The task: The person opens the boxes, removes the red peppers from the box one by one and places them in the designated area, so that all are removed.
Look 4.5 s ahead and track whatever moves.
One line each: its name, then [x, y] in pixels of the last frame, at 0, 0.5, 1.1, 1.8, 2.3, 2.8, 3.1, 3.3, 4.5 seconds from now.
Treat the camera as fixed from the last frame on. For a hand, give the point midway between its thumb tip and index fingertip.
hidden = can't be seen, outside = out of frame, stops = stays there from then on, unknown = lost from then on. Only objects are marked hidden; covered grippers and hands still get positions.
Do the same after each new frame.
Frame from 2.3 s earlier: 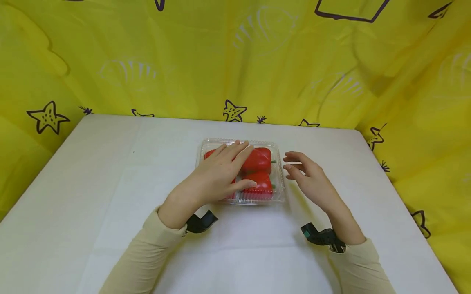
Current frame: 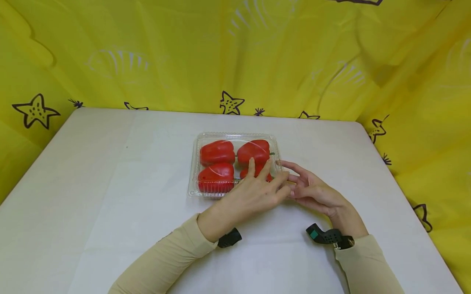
left hand: [283, 187] [282, 185] [285, 186] [290, 182] [289, 183] [273, 181] [236, 179] [227, 179] [208, 162]
right hand: [287, 178] [286, 178] [287, 177] [286, 176] [289, 171] [290, 170] [285, 173] [285, 173] [284, 166]

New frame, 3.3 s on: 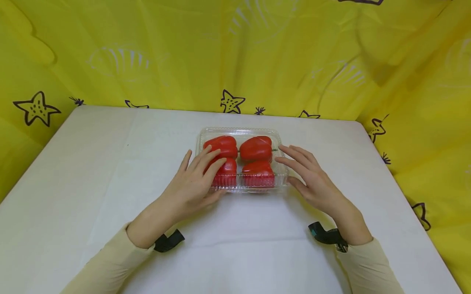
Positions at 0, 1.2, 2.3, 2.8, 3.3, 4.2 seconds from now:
clear plastic clamshell box: [239, 160] [239, 160] [243, 162] [243, 158] [243, 157] [246, 167]
left hand: [227, 177] [209, 160] [211, 174] [214, 171] [215, 174] [218, 187]
right hand: [285, 171] [284, 164] [298, 133] [296, 128] [292, 133] [287, 147]

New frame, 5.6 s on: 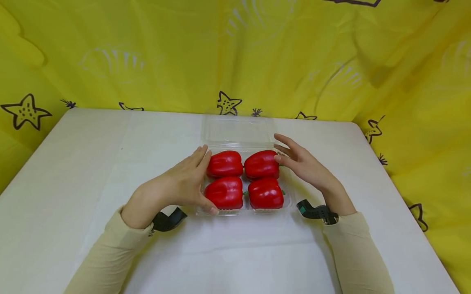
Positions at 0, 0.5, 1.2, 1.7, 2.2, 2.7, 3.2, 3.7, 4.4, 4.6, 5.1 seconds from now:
right hand: [279, 146] [274, 160] [265, 166] [262, 163] [263, 164] [260, 166] [262, 165] [261, 166] [262, 165] stops

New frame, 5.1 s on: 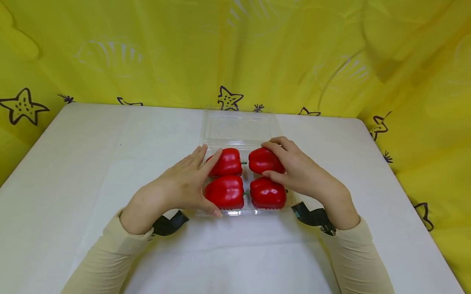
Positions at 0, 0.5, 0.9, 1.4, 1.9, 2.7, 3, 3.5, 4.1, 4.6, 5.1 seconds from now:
red bell pepper: [266, 161] [267, 161] [273, 155] [284, 146] [290, 143] [308, 139] [310, 143] [310, 144] stops
right hand: [266, 162] [268, 163] [274, 158] [288, 147] [293, 144] [310, 139] [313, 144] [314, 145] [311, 143] stops

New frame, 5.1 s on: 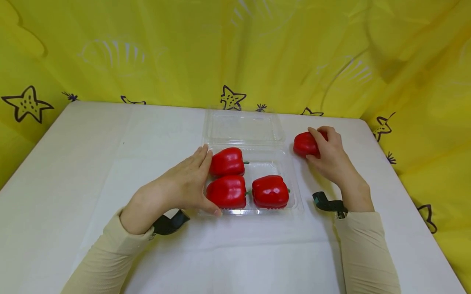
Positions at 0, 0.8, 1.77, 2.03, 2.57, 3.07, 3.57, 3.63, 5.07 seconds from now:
red bell pepper: [270, 191] [270, 191] [270, 191] [270, 191] [270, 191] [270, 191] [268, 193] [268, 193] [276, 179]
right hand: [312, 144] [313, 147] [309, 146] [304, 146] [283, 161] [267, 181] [263, 194] [263, 194] [271, 181]

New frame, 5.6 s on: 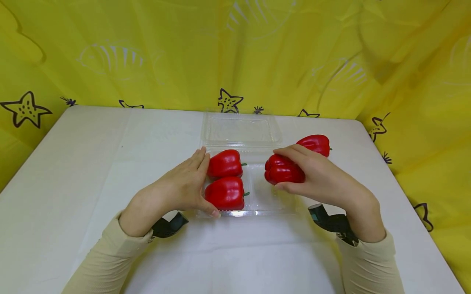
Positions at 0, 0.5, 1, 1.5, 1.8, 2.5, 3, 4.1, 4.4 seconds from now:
red bell pepper: [284, 170] [297, 159] [310, 150] [323, 144] [328, 141] [346, 136] [351, 139] [345, 149] [344, 148]
right hand: [280, 171] [295, 160] [309, 153] [321, 145] [328, 141] [348, 137] [352, 139] [347, 150] [347, 151]

